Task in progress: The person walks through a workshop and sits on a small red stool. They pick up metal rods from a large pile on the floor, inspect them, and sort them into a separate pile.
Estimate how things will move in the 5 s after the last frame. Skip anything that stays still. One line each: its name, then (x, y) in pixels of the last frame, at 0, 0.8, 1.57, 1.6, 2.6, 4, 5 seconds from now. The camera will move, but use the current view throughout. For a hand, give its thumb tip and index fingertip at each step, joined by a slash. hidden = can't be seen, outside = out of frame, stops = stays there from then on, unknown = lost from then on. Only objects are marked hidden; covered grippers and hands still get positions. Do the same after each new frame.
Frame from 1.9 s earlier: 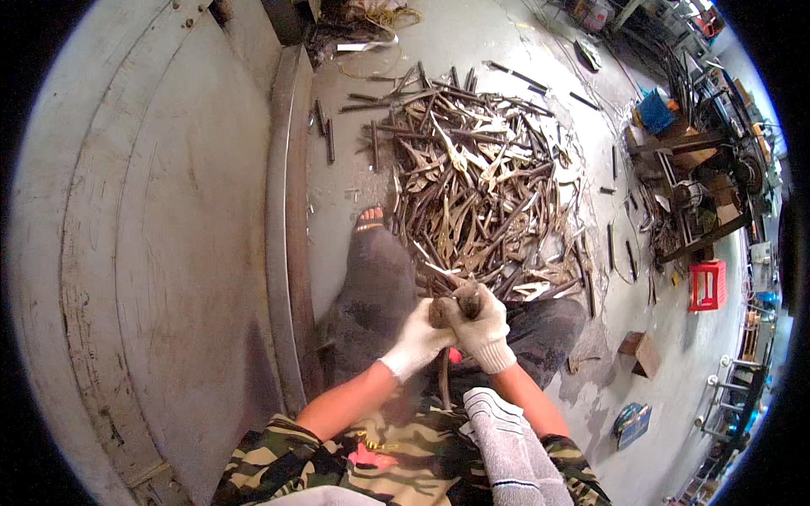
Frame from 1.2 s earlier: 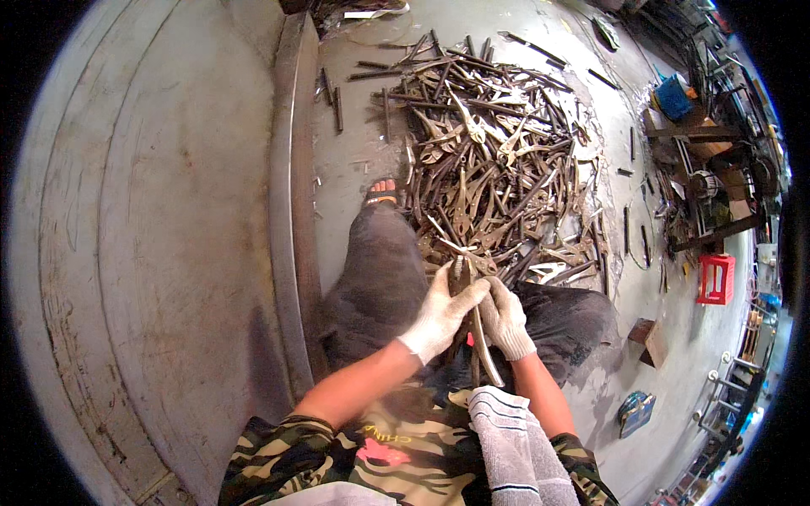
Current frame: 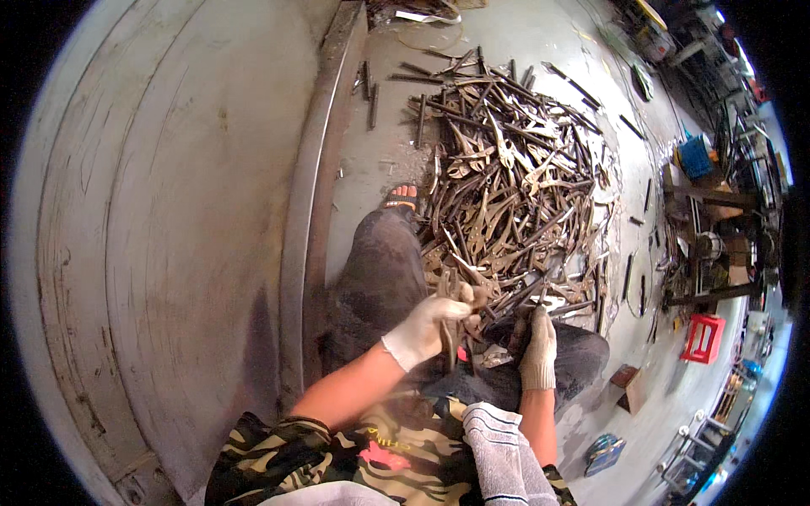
metal locking pliers: (449, 314) (478, 298) (435, 143) (429, 131) (365, 149) stops
metal locking pliers: hidden hidden hidden hidden (433, 181) (538, 301) (469, 315)
small dark-handled pliers: (538, 307) (497, 295) (555, 274) (559, 266) (549, 243) (567, 341) (480, 286)
left hand: (468, 301)/(472, 295) (502, 306)/(481, 294) (473, 127)/(444, 136) (459, 121)/(430, 122) (440, 189)/(426, 191) (525, 334)/(526, 310) (480, 318)/(473, 303)
right hand: (539, 307)/(521, 310) (492, 308)/(493, 294) (554, 279)/(547, 282) (555, 273)/(549, 276) (553, 251)/(542, 253) (536, 340)/(539, 338) (469, 296)/(487, 287)

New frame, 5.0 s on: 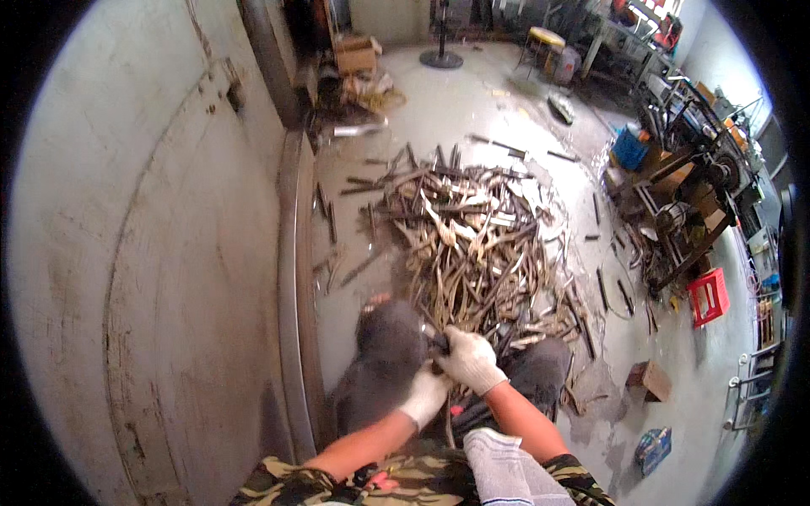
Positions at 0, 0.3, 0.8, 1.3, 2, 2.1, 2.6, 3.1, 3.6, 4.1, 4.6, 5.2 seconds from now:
metal locking pliers: (442, 369) (445, 382) (446, 364) (445, 362) (447, 361) (447, 362) (447, 360) (447, 365) (448, 367) (446, 363) (446, 362) (424, 354)
small dark-handled pliers: (439, 342) (455, 356) (464, 359) hidden hidden hidden hidden hidden hidden hidden hidden (468, 356)
left hand: (455, 370)/(447, 361) (462, 378)/(454, 370) (457, 358)/(443, 351) (457, 356)/(447, 349) (455, 348)/(447, 349) (455, 348)/(448, 350) (455, 349)/(450, 349) (451, 348)/(449, 354) (452, 352)/(449, 358) (452, 347)/(446, 350) (455, 349)/(443, 350) (449, 348)/(440, 345)
right hand: (431, 352)/(446, 341) (443, 359)/(453, 349) (458, 363)/(456, 359) (451, 356)/(454, 348) (451, 358)/(454, 354) (453, 357)/(456, 351) (450, 353)/(451, 352) (451, 360)/(452, 358) (451, 365)/(459, 362) (459, 359)/(460, 357) (455, 353)/(450, 354) (471, 363)/(472, 355)

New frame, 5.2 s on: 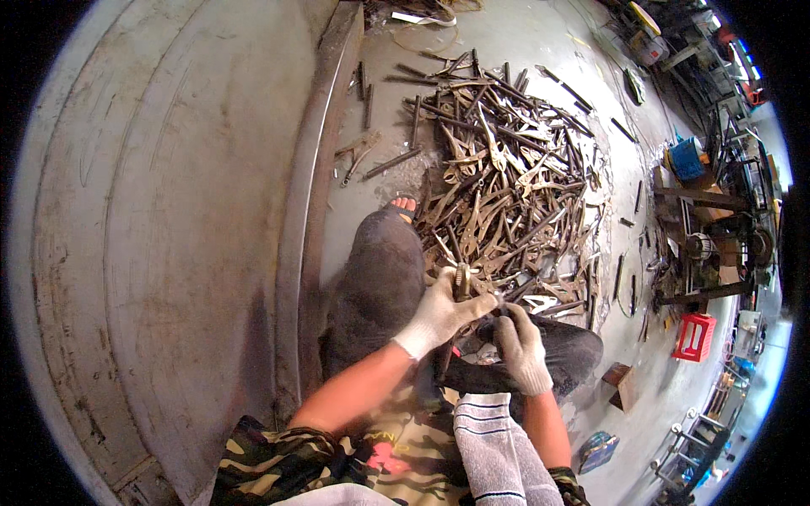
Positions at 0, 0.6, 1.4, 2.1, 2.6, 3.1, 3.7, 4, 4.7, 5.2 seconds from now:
metal locking pliers: (459, 299) (475, 298) (478, 302) (482, 294) (377, 135) (369, 128) stops
metal locking pliers: (495, 152) (495, 152) (495, 152) (495, 152) (495, 152) (495, 152) (559, 223) (551, 253) (472, 310) (475, 301)
small dark-handled pliers: (500, 310) (494, 295) (497, 299) (523, 265) (537, 245) (540, 236) (586, 256) (568, 306) (493, 303) (490, 286)
left hand: (491, 301)/(476, 291) (502, 303)/(477, 288) (498, 307)/(480, 292) (505, 295)/(478, 276) (408, 144)/(386, 124) (466, 172)/(449, 160) (548, 240)/(532, 235) (530, 273)/(529, 271) (487, 311)/(477, 293) (485, 292)/(484, 290)
right hand: (502, 321)/(502, 309) (491, 303)/(488, 282) (494, 304)/(491, 288) (501, 299)/(493, 298) (539, 250)/(535, 259) (542, 241)/(538, 247) (567, 247)/(576, 257) (535, 299)/(546, 301) (487, 314)/(485, 303) (486, 297)/(486, 292)

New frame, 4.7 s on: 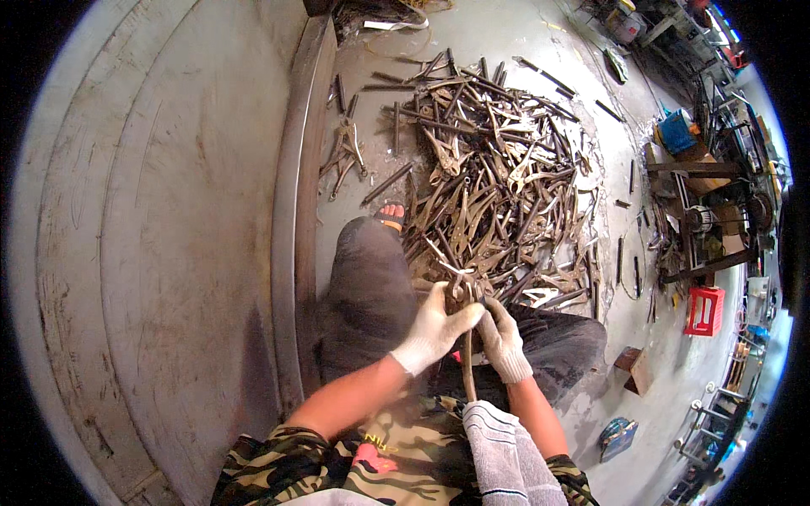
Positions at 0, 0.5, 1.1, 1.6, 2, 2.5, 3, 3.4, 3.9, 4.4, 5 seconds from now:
metal locking pliers: (464, 310) (466, 300) (464, 301) (464, 302) (465, 305) (464, 304) (440, 316) (461, 300) stops
small dark-handled pliers: (485, 301) (480, 284) hidden hidden hidden (487, 288) (512, 299) (483, 297) (481, 295) hidden hidden
left hand: (476, 310)/(466, 292) (474, 291)/(474, 288) (471, 289)/(464, 289) (472, 294)/(469, 293) (473, 296)/(469, 296) (472, 291)/(469, 286) (455, 313)/(460, 297) (483, 303)/(464, 291) (483, 301)/(464, 291) (480, 304)/(460, 294) (476, 304)/(459, 294)
right hand: (479, 312)/(477, 301) (476, 295)/(477, 290) (476, 302)/(472, 306) (475, 298)/(474, 299) (476, 302)/(472, 307) (492, 300)/(485, 305) (511, 312)/(504, 314) (482, 307)/(481, 305) (475, 307)/(474, 299) (472, 307)/(462, 321) (476, 307)/(469, 313)

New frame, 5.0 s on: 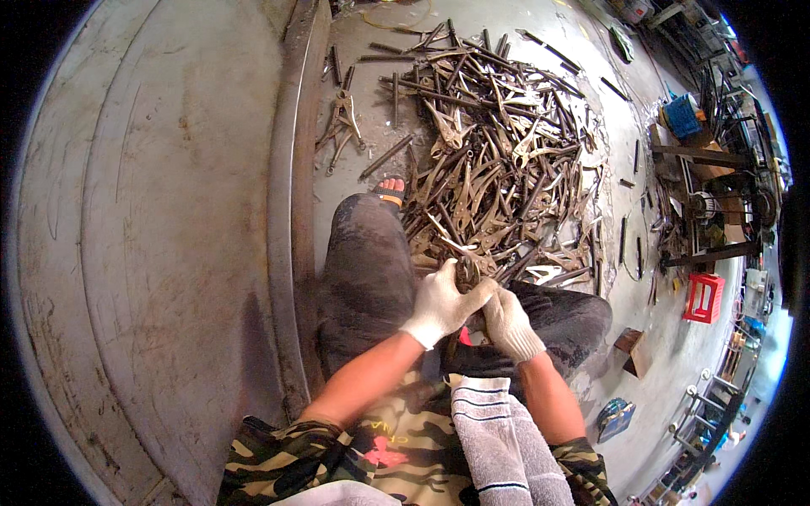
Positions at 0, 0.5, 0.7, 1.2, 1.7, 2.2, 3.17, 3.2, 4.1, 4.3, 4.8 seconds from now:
metal locking pliers: (466, 283) (463, 283) (446, 259) (344, 109) (334, 75) stops
metal locking pliers: hidden hidden hidden hidden (420, 228) (419, 192) (490, 290) (490, 289) (454, 300) (459, 286) (464, 282)
small dark-handled pliers: hidden hidden (494, 262) (541, 215) (547, 202) (559, 211) (511, 329) (511, 329) (522, 269) (487, 293) hidden
left hand: (483, 285)/(466, 274) (483, 283)/(467, 275) (471, 238)/(448, 234) (375, 114)/(349, 92) (432, 222)/(413, 214) (437, 201)/(429, 197) (513, 272)/(506, 250) (512, 273)/(505, 255) (470, 299)/(467, 280) (476, 282)/(472, 268) (479, 280)/(479, 274)
right hand: (483, 289)/(475, 294) (481, 288)/(475, 295) (502, 262)/(495, 267) (545, 216)/(536, 232) (553, 206)/(538, 222) (553, 217)/(547, 221) (471, 341)/(489, 341) (470, 342)/(489, 342) (495, 278)/(494, 266) (480, 299)/(475, 289) (477, 280)/(474, 267)

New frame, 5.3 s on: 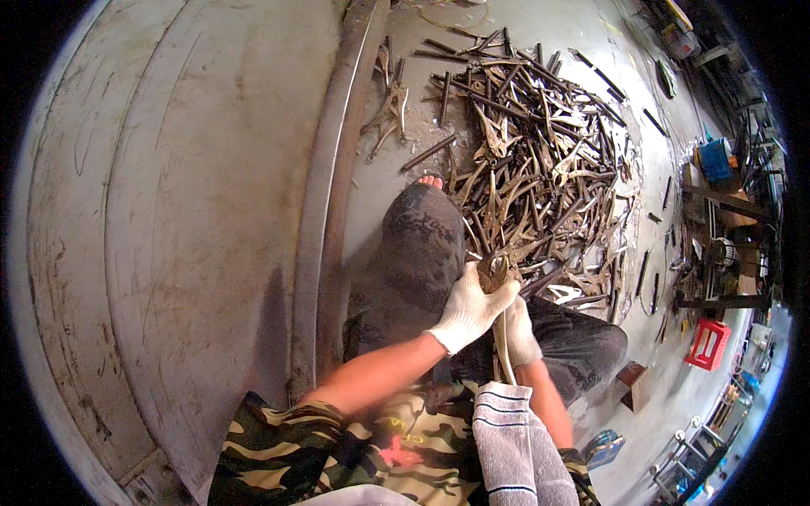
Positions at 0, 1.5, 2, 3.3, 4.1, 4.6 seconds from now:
small dark-handled pliers: hidden hidden hidden (551, 285) (533, 289) (525, 286)
left hand: (512, 284)/(495, 274) (509, 277)/(502, 280) (510, 280)/(503, 281) (501, 274)/(489, 260) (519, 291)/(500, 274) (526, 302)/(502, 275)
right hand: (500, 287)/(487, 294) (491, 286)/(485, 287) (496, 289)/(493, 282) (552, 292)/(532, 284) (535, 304)/(527, 292) (520, 295)/(517, 275)

